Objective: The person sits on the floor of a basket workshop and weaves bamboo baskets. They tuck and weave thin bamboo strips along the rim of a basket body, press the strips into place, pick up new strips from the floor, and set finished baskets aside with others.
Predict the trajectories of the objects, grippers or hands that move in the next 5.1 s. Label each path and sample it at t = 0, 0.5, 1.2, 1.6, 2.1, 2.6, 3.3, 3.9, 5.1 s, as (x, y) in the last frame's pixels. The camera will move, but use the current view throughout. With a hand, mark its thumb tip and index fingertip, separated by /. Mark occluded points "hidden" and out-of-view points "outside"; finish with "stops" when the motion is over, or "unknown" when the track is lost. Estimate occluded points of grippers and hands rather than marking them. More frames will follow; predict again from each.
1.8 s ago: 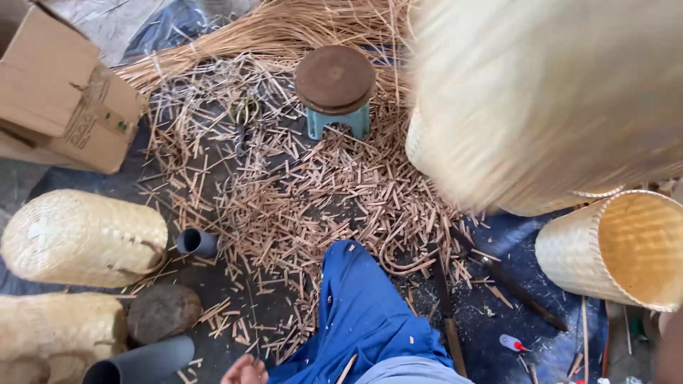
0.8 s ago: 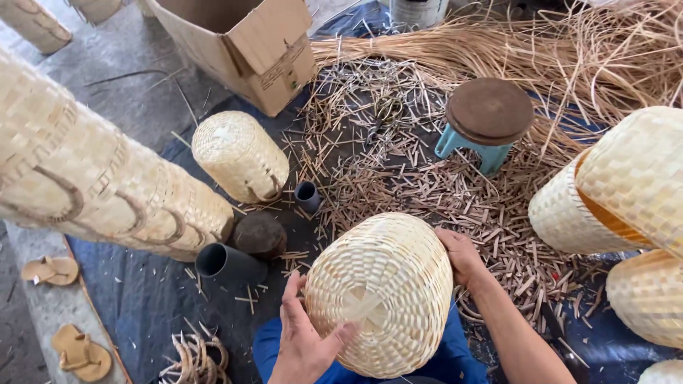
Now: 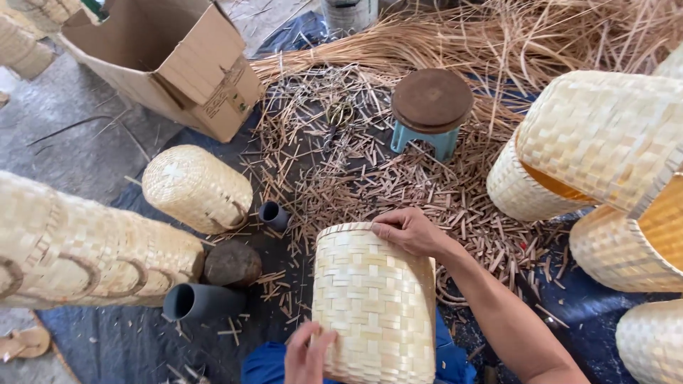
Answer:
woven bamboo basket: (375, 304) (330, 335) (325, 336) (334, 343) (325, 348) (328, 348) (331, 341) (336, 315) (331, 330)
curved bamboo handle strip: hidden hidden (453, 278) (485, 228) (302, 251) (306, 264) (312, 260) (341, 217) (324, 226)
left hand: (337, 349)/(325, 326) (297, 312)/(276, 291) (284, 320)/(262, 298) (296, 314)/(272, 287) (291, 318)/(269, 285) (309, 324)/(274, 281) (311, 328)/(266, 294) (334, 321)/(308, 289) (351, 325)/(311, 309)
right hand: (374, 230)/(369, 228) (358, 228)/(354, 221) (441, 305)/(444, 299) (506, 241)/(503, 233) (315, 252)/(299, 248) (305, 265)/(297, 261) (307, 265)/(298, 262) (344, 208)/(341, 219) (321, 226)/(319, 227)

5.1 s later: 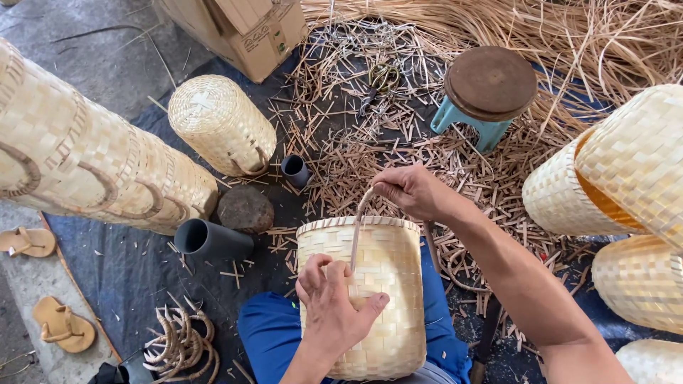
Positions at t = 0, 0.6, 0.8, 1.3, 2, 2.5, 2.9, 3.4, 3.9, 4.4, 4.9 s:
woven bamboo basket: (363, 299) (364, 297) (365, 300) (363, 300) (351, 316) (353, 319) (355, 320) (347, 309) stops
curved bamboo handle strip: (379, 192) (375, 208) (377, 210) (372, 230) (333, 240) (336, 244) (335, 236) (306, 234) (322, 241) (319, 233) (313, 233)
left hand: (384, 299)/(346, 272) (385, 313)/(347, 279) (385, 328)/(355, 300) (387, 318)/(353, 298) (314, 265)/(310, 243) (318, 249)/(320, 236) (309, 241)/(322, 232) (272, 238)/(300, 229) (293, 246)/(325, 231) (328, 278)/(302, 247) (376, 326)/(357, 301)
right hand: (375, 191)/(371, 192) (368, 211)/(367, 210) (369, 211)/(366, 211) (360, 233)/(356, 230) (363, 263)/(336, 234) (354, 283)/(333, 239) (345, 269)/(339, 235) (314, 243)/(319, 232) (325, 247)/(334, 241) (321, 242)/(333, 237) (313, 242)/(330, 238)

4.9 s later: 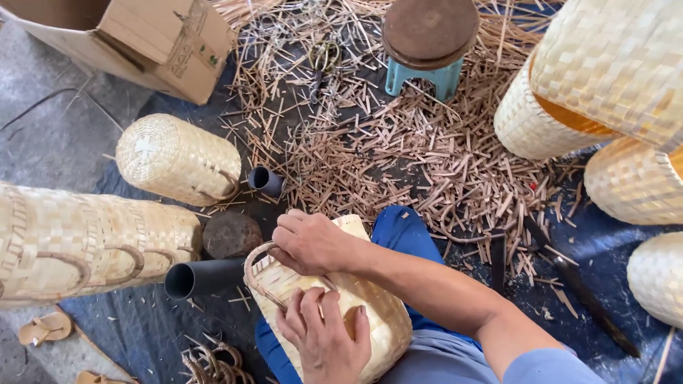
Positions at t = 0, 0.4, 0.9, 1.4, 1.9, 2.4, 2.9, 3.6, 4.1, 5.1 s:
woven bamboo basket: (331, 301) (332, 300) (342, 310) (341, 309) (340, 314) (341, 313) (333, 307) (333, 297) (337, 302) (335, 296)
curved bamboo handle strip: (269, 246) (273, 250) (283, 252) (290, 249) (287, 245) (290, 243) (282, 244) (286, 243) stops
left hand: (363, 309)/(336, 293) (363, 306)/(333, 290) (265, 265)/(265, 246) (272, 256)/(280, 248) (258, 261)/(278, 248) (265, 255)/(282, 254) (330, 305)/(301, 286) (379, 329)/(351, 318) (357, 323)/(343, 312) (368, 335)/(348, 308)
right hand: (272, 254)/(287, 244) (279, 258)/(294, 247) (292, 255)/(304, 248) (302, 253)/(313, 250) (290, 254)/(314, 245) (295, 251)/(314, 244) (287, 250)/(308, 244) (294, 254)/(310, 247) (291, 253)/(311, 246) (295, 248)/(310, 240)

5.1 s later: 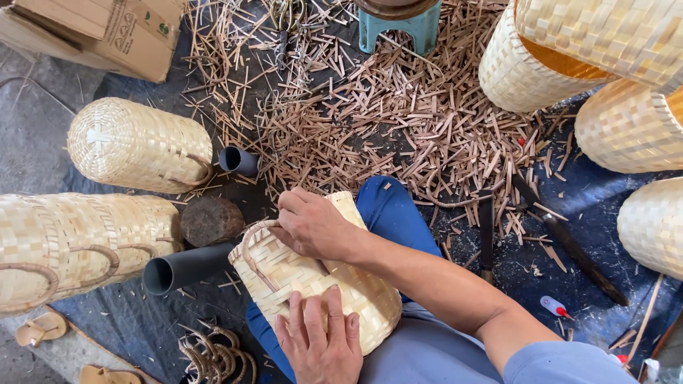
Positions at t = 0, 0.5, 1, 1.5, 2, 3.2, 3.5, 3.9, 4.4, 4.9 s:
woven bamboo basket: (318, 279) (317, 280) (316, 281) (313, 289) (313, 278) (313, 279) (329, 300) (314, 302) (301, 308) (349, 253)
curved bamboo handle strip: (265, 226) (269, 226) (265, 229) (263, 239) (261, 231) (269, 238) (284, 243) (273, 248) (255, 251) (289, 274)
left hand: (355, 314)/(332, 290) (352, 315)/(329, 295) (361, 302)/(331, 294) (364, 304)/(331, 301) (370, 308)/(337, 300) (367, 305)/(337, 301) (308, 296)/(261, 286) (238, 251)/(244, 248) (227, 261)/(233, 261) (291, 317)/(278, 303)
right hand: (272, 234)/(289, 225) (281, 237)/(294, 228) (278, 241)/(289, 229) (278, 249)/(287, 233) (269, 241)/(283, 229) (283, 247)/(294, 235) (295, 246)/(304, 233) (255, 266)/(243, 255) (257, 252)/(241, 240) (321, 213)/(306, 189)

